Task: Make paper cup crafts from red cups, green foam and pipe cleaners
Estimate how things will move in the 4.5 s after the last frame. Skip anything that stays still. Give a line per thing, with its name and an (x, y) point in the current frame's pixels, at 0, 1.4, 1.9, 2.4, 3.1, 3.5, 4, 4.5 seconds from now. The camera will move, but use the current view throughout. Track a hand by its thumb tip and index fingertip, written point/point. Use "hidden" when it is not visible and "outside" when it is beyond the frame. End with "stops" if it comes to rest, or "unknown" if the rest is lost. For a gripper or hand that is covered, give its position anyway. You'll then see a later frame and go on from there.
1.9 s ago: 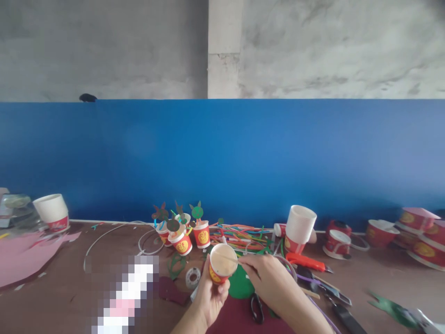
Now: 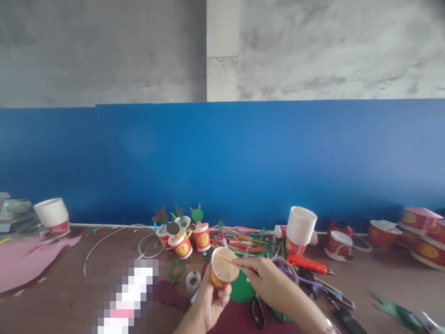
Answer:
red paper cup: (224, 268) hidden (225, 268) (260, 312) (242, 285) (233, 273) (229, 268) (227, 268)
wooden stick: (235, 264) (236, 271) (244, 269) (256, 298) (269, 263) (295, 283) (287, 237) (264, 255)
right hand: (246, 266)/(230, 267) (246, 276)/(248, 294) (263, 274)/(262, 282) (238, 258)/(243, 277) (282, 226)/(276, 241) (280, 231)/(269, 222) (255, 236)/(249, 247) (240, 254)/(238, 261)

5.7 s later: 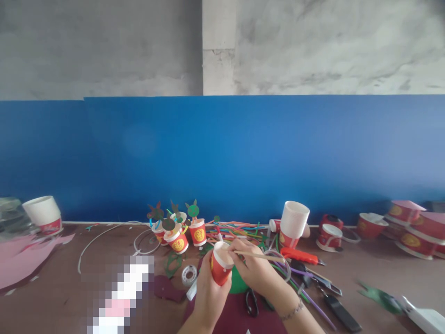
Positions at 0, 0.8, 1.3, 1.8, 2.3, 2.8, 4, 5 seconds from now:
red paper cup: (221, 263) (225, 267) (221, 264) (222, 263) (209, 259) (226, 268) stops
wooden stick: (256, 255) (249, 255) (228, 267) (218, 265) (248, 239) (292, 227) (262, 257) (252, 264)
left hand: (223, 269)/(216, 250) (225, 272)/(220, 254) (227, 273)/(219, 251) (234, 278)/(226, 262) (221, 262)/(211, 251) (234, 277)/(221, 253) (238, 279)/(228, 253) (235, 278)/(223, 252)
right hand: (234, 250)/(233, 259) (232, 252)/(226, 259) (231, 258)/(228, 271) (230, 239)/(237, 258) (263, 225)/(264, 237) (310, 217)/(297, 221) (232, 250)/(243, 265) (235, 247)/(246, 266)

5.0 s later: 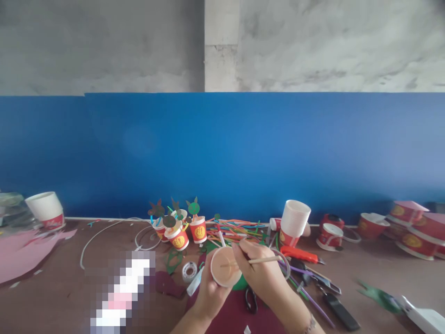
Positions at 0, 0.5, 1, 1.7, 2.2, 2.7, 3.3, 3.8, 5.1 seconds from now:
red paper cup: (225, 267) (226, 270) (226, 260) (201, 224) (225, 233) (234, 240) (235, 243) (235, 245) (239, 264)
wooden stick: (252, 262) (248, 267) (231, 256) (243, 255) (290, 215) (269, 223) (262, 224) (263, 224) (244, 241)
left hand: (235, 275)/(223, 250) (237, 276)/(228, 253) (239, 269)/(226, 247) (206, 219)/(203, 218) (227, 243)/(218, 223) (229, 251)/(226, 229) (229, 253)/(227, 232) (229, 258)/(229, 232) (232, 265)/(237, 266)
right hand: (236, 245)/(246, 264) (228, 256)/(236, 266) (239, 245)/(236, 241) (276, 281)/(283, 290) (244, 241)/(242, 236) (234, 244)/(238, 253) (241, 249)/(249, 266) (241, 254)/(242, 261) (246, 264)/(242, 273)

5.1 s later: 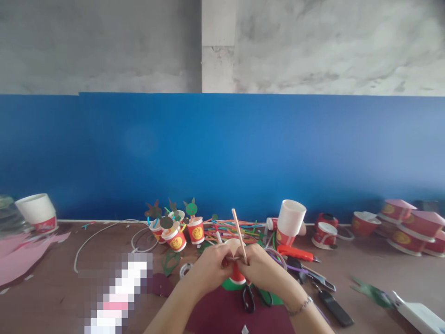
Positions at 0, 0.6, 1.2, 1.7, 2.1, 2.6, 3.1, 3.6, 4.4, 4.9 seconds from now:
red paper cup: (236, 264) (233, 255) (231, 247) (231, 259) (231, 265) (235, 280) stops
wooden stick: (241, 241) (245, 233) (263, 217) (242, 232) (241, 244) (237, 239) (241, 234) (238, 234) stops
left hand: (229, 265)/(235, 266) (230, 253)/(230, 263) (229, 255)/(232, 260) (224, 250)/(227, 239) (222, 248)/(224, 252) (226, 260)/(230, 261) (228, 259)/(229, 263) (226, 258)/(228, 260) (226, 256)/(232, 257) (223, 259)/(226, 260)
right hand: (243, 264)/(239, 272) (240, 261)/(237, 265) (243, 238)/(240, 234) (243, 252)/(240, 259) (241, 257)/(238, 263) (238, 259)/(233, 264) (239, 262)/(236, 261) (238, 261)/(234, 260) (236, 256)/(233, 262) (236, 260)/(232, 264)

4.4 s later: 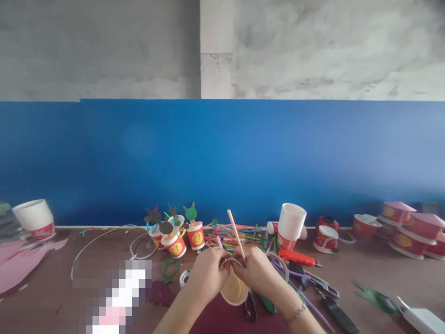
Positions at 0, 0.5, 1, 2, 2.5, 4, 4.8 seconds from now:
red paper cup: (234, 283) (234, 286) (232, 283) (230, 253) (235, 257) (216, 256) (212, 263)
wooden stick: (238, 240) (238, 241) (236, 247) (284, 237) (259, 257) (271, 232) (236, 253)
left hand: (227, 262)/(233, 262) (224, 264)/(227, 266) (225, 262)/(228, 264) (238, 269)/(234, 240) (244, 276)/(238, 244) (210, 236)/(218, 244) (209, 235)/(217, 244)
right hand: (237, 261)/(234, 268) (237, 266)/(233, 270) (238, 265)/(234, 268) (254, 229)/(249, 239) (260, 226)/(255, 245) (299, 218)/(289, 219) (258, 229)/(250, 238)

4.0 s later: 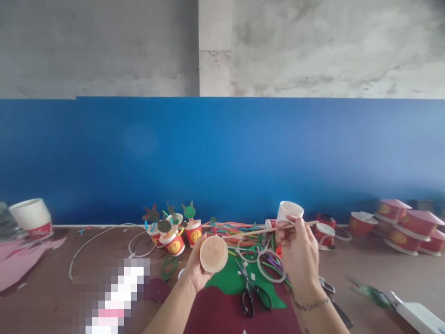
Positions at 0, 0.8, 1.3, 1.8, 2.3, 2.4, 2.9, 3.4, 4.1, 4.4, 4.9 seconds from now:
red paper cup: (213, 254) (210, 261) (216, 260) (222, 245) (223, 244) (228, 246) (231, 259) (208, 248) (207, 255) stops
wooden stick: (268, 230) (232, 251) (238, 244) (285, 232) (247, 265) (249, 273) (246, 264) (242, 256) (235, 264) (226, 273) (225, 278)
left hand: (208, 234)/(216, 242) (207, 233)/(215, 242) (212, 236)/(221, 246) (214, 235)/(220, 252) (217, 237)/(226, 246) (216, 236)/(223, 240) (229, 260)/(230, 261) (205, 247)/(204, 259) (205, 255)/(207, 258) (204, 260)/(204, 264) (204, 265)/(209, 261)
right hand: (296, 216)/(286, 217) (255, 227)/(247, 236) (242, 232)/(236, 243) (307, 215)/(299, 218) (232, 250)/(233, 255) (234, 247)/(238, 259) unknown

